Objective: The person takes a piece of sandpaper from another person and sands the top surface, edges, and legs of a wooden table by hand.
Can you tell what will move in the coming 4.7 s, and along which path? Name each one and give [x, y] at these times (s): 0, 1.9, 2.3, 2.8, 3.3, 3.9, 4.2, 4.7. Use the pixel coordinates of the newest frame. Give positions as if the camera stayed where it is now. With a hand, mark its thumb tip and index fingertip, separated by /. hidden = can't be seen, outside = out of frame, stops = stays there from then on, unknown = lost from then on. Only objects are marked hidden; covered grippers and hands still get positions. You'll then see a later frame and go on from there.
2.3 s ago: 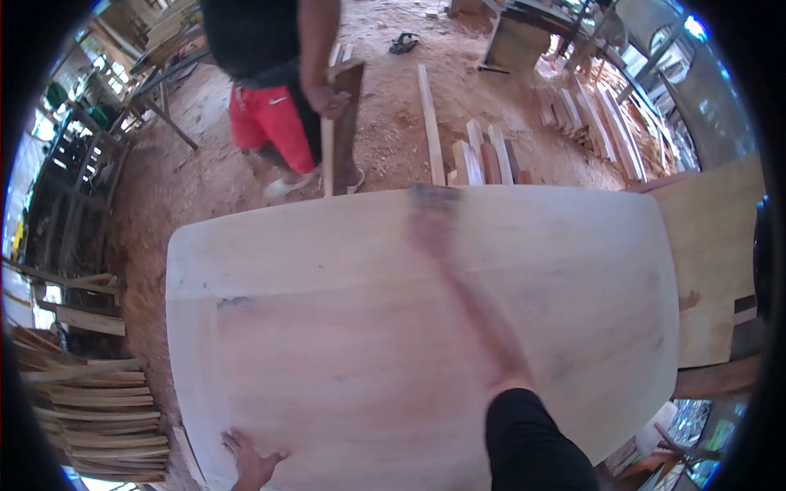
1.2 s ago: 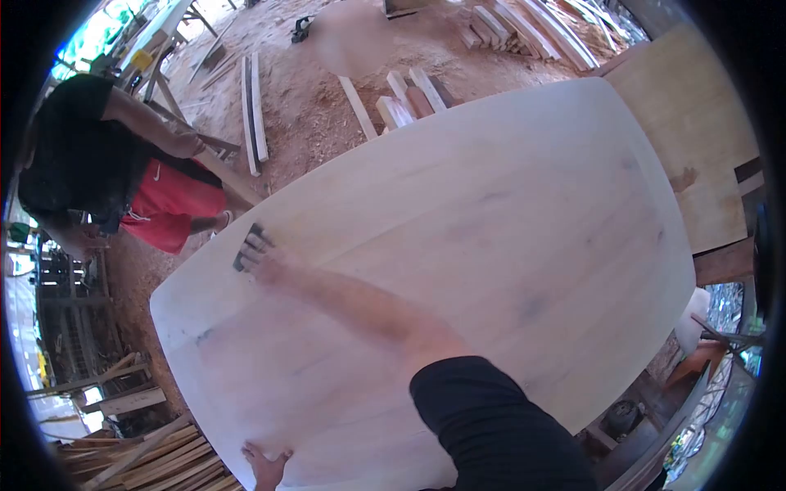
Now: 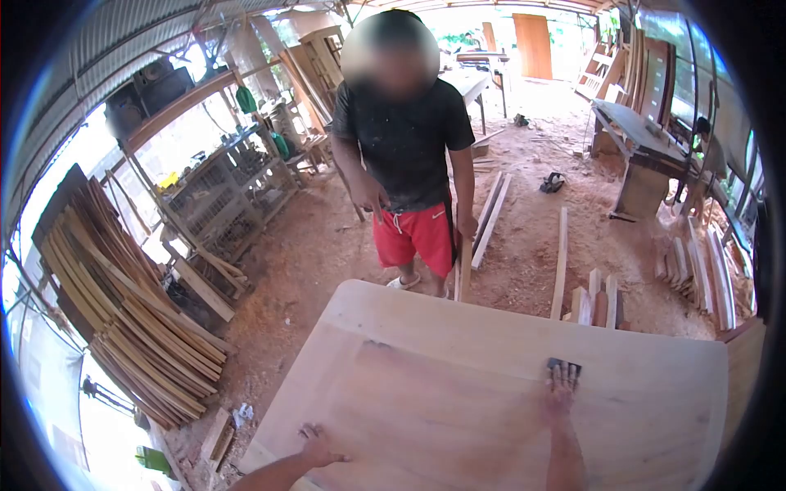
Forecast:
dark piece of sandpaper: [564, 372] [488, 382] [575, 417] [440, 426] [643, 490] outside outside outside
left hand: [351, 461]/[315, 426] [344, 459]/[316, 422] [344, 459]/[316, 422] [344, 457]/[319, 421] [343, 456]/[328, 429] [345, 454]/[335, 430] [320, 487]/[307, 459] outside/[277, 481]
right hand: [545, 383]/[554, 367] [473, 398]/[484, 385] [554, 426]/[565, 411] [428, 435]/[433, 418] [622, 488]/[636, 477] outside outside outside

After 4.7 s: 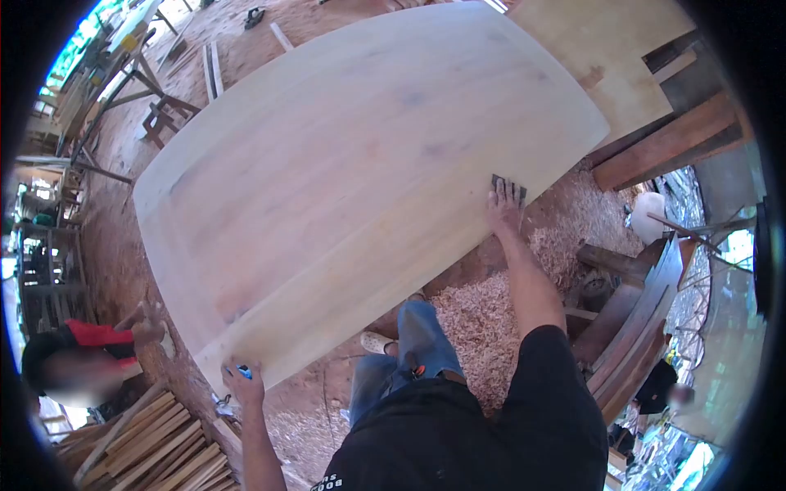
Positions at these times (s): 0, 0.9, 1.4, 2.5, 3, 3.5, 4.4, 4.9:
dark piece of sandpaper: [508, 189] [541, 182] [512, 199] hidden [517, 203] [509, 198] [373, 296] [253, 392]
left hand: [255, 365]/[229, 356] [313, 350]/[289, 346] [386, 263]/[364, 249] [399, 258]/[379, 244] [407, 255]/[387, 241] [409, 256]/[389, 244] [383, 428]/[378, 435] [390, 451]/[397, 452]
right hand: [480, 200]/[480, 186] [521, 182]/[530, 170] [497, 213]/[500, 194] unknown

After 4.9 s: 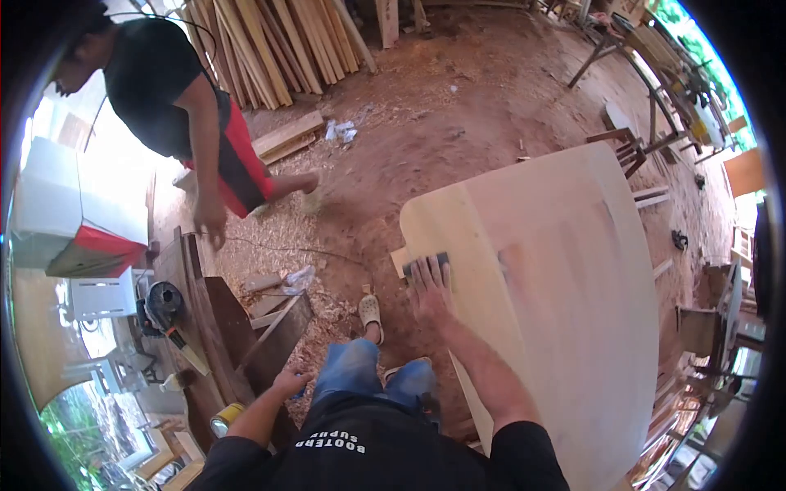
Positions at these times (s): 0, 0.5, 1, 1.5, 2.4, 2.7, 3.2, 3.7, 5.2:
dark piece of sandpaper: [426, 265] [422, 232] [430, 243] [446, 326] [471, 369] [435, 240] [432, 284] [492, 286] [471, 210]
blue tape measure: hidden hidden hidden hidden [319, 432] [314, 423] [272, 370] [269, 349] [281, 113]
left hand: [314, 377]/[303, 374] [310, 387]/[302, 386] [322, 424]/[323, 429] [319, 422]/[317, 425] [321, 417]/[315, 417] [316, 409]/[310, 409] [279, 350]/[274, 356] [281, 331]/[272, 333] [299, 109]/[291, 110]
right hand: [411, 290]/[417, 264] [414, 253]/[412, 228] [418, 257]/[421, 234] [434, 339]/[432, 316] [458, 384]/[463, 361] [422, 259]/[429, 234] [419, 298]/[427, 274] [475, 298]/[490, 281] [452, 192]/[477, 202]

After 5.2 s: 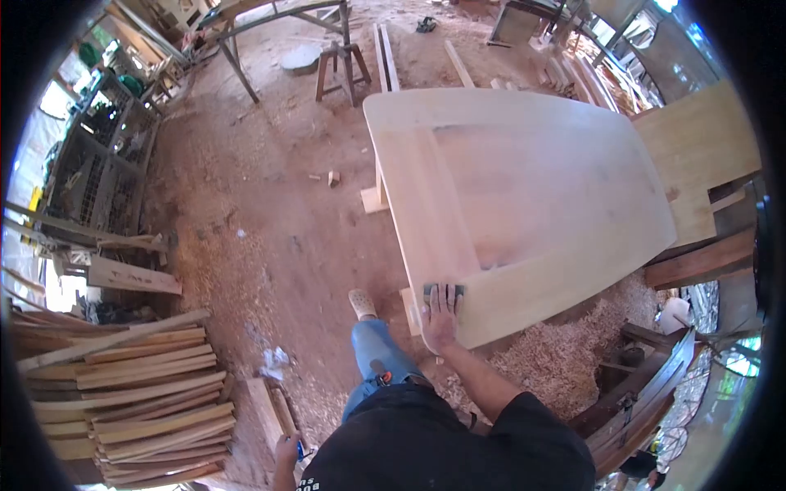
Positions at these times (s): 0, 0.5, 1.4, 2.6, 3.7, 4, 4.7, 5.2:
dark piece of sandpaper: [443, 293] [385, 134] [434, 276] [437, 212] [446, 143] [492, 320] [495, 275] [456, 114]
blue tape measure: [300, 449] [256, 378] [200, 221] [248, 153] [309, 99] [304, 100] [304, 102] [293, 108]
left hand: [297, 433]/[293, 437] [275, 367]/[279, 375] [219, 222]/[215, 223] [268, 154]/[261, 154] [327, 102]/[319, 105] [321, 106]/[315, 105] [322, 108]/[315, 108] [312, 112]/[306, 112]
right hand: [423, 308]/[436, 286] [368, 145]/[378, 129] [406, 255]/[428, 247] [418, 205]/[442, 204] [433, 143]/[446, 140] [487, 295]/[500, 311] [485, 253]/[500, 263] [448, 118]/[459, 114]

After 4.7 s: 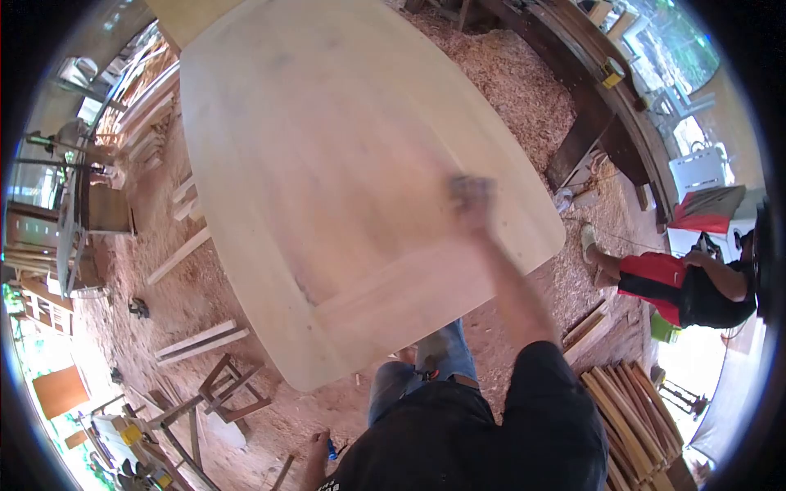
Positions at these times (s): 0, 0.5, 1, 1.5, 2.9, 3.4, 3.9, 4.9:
dark piece of sandpaper: [470, 190] [269, 279] [488, 192] [381, 255] [514, 265] [382, 333] [247, 250] [303, 397]
blue tape measure: [330, 449] [341, 455] [333, 452] [319, 447] [316, 425] [339, 448] [385, 482] [394, 472]
left hand: [328, 430]/[327, 433] [336, 436]/[335, 440] [332, 434]/[331, 438] [316, 427]/[316, 433] [322, 409]/[316, 408] [333, 431]/[333, 435] [372, 469]/[377, 473] [380, 463]/[387, 466]
right hand: [447, 206]/[453, 186] [280, 288]/[267, 275] [462, 195]/[477, 177] [382, 275]/[377, 257] [499, 286]/[505, 260] [386, 358]/[376, 336] [249, 274]/[238, 258] [319, 405]/[301, 402]

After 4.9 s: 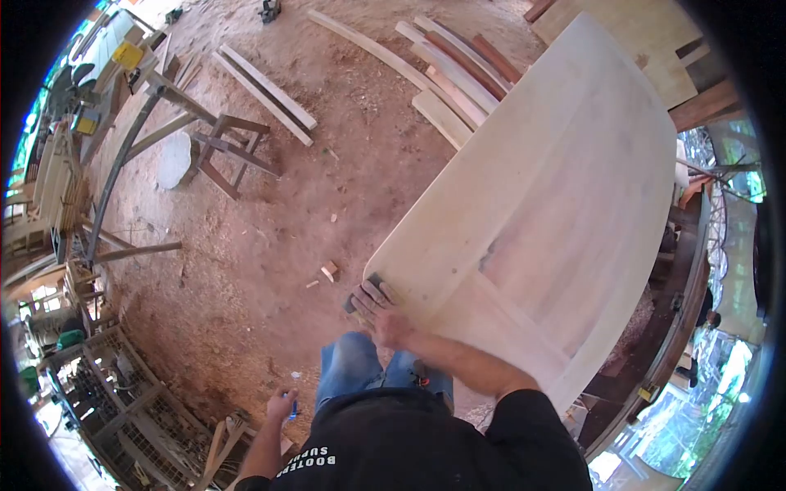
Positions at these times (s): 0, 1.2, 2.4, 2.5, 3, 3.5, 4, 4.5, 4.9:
dark piece of sandpaper: [366, 295] [416, 304] [421, 288] [447, 318] [470, 333] [504, 294] [576, 389] [579, 406] [588, 372]
blue tape measure: [293, 408] [298, 398] [288, 381] [279, 377] [271, 348] [324, 340] [451, 330] [536, 327] [546, 325]
left hand: [297, 390]/[289, 393] [304, 382]/[296, 386] [295, 366]/[286, 368] [289, 360]/[281, 362] [285, 332]/[278, 332] [345, 333]/[334, 325] [458, 340]/[455, 322] [531, 335]/[547, 320] [540, 332]/[558, 318]
right hand: [368, 318]/[357, 294] [417, 321]/[416, 295] [420, 305]/[426, 280] [434, 335]/[446, 310] [459, 345]/[471, 326] [492, 305]/[511, 292] [567, 382]/[579, 383] [578, 402]/[579, 401] [591, 371]/[585, 368]

